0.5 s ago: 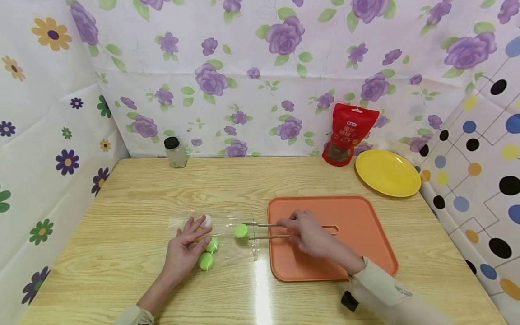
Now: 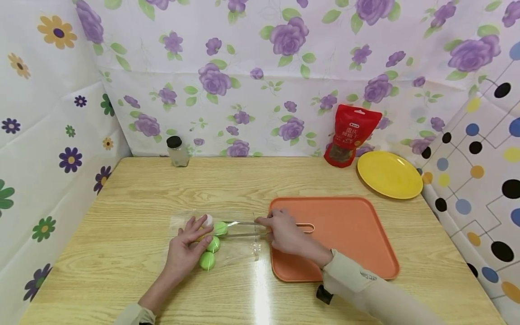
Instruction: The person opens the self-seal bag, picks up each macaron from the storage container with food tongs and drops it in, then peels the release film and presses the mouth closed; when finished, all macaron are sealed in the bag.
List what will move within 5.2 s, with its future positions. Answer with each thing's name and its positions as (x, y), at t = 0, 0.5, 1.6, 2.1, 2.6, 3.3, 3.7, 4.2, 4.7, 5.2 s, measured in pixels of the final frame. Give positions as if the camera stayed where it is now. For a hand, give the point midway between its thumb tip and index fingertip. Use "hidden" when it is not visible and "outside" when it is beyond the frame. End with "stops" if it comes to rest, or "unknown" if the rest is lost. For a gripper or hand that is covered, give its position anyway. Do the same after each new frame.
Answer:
metal food tongs: (265, 228) (260, 230) (324, 241) (386, 240) (422, 259) (423, 263) stops
right hand: (261, 225) (254, 227) (314, 236) (377, 237) (410, 246) unknown

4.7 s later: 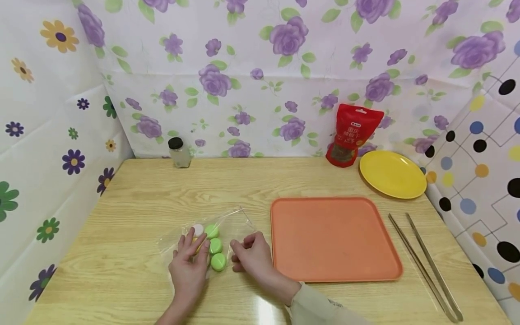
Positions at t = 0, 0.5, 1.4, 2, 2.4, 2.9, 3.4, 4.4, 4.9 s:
green macaron: (212, 231) (212, 232) (211, 230) (211, 230) (212, 229) (215, 221) (237, 227) (273, 316) (271, 314)
clear self-seal bag with macarons: (211, 246) (211, 247) (212, 248) (212, 247) (215, 245) (229, 222) (248, 218) (291, 292) (287, 294)
left hand: (205, 237) (206, 236) (199, 209) (220, 206) (213, 199) (190, 196) (196, 197) (243, 268) (249, 266)
right hand: (235, 239) (235, 238) (244, 238) (239, 240) (243, 233) (256, 206) (279, 187) (322, 260) (257, 257)

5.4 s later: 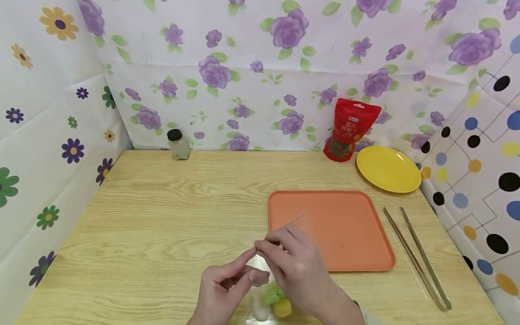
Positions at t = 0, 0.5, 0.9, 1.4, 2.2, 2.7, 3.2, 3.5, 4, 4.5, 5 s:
green macaron: (269, 297) (270, 298) (271, 298) (272, 297) (280, 296) (283, 294) (281, 292) (280, 292) (276, 291) (268, 285) (267, 284)
clear self-seal bag with macarons: (281, 281) (282, 281) (282, 276) (284, 274) (295, 274) (300, 273) (298, 268) (297, 267) (291, 268) (285, 265) (284, 266)
thin clear release film strip: hidden (264, 251) (268, 248) (286, 243) (381, 211) (430, 254) (408, 262) (408, 265) (408, 270) stops
left hand: (253, 258) (258, 262) (259, 261) (254, 260) (253, 257) (255, 255) (255, 254) (253, 253) (247, 247) (242, 237) (240, 235)
right hand: (253, 244) (265, 245) (270, 240) (294, 222) (422, 179) (422, 211) (394, 212) (374, 209) (320, 230) stops

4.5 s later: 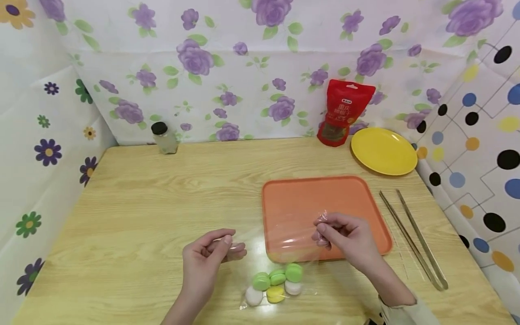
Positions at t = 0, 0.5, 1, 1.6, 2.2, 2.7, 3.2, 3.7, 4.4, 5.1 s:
clear self-seal bag with macarons: (278, 260) (277, 261) (276, 263) (274, 267) (276, 268) (276, 267) (274, 267) (274, 267) (273, 276) (272, 274)
left hand: (232, 234) (229, 232) (228, 232) (227, 238) (226, 238) (227, 237) (225, 237) (231, 239) (242, 251) (237, 256)
right hand: (312, 225) (312, 224) (311, 224) (315, 232) (318, 234) (313, 236) (313, 237) (313, 233) (251, 253) (306, 244)

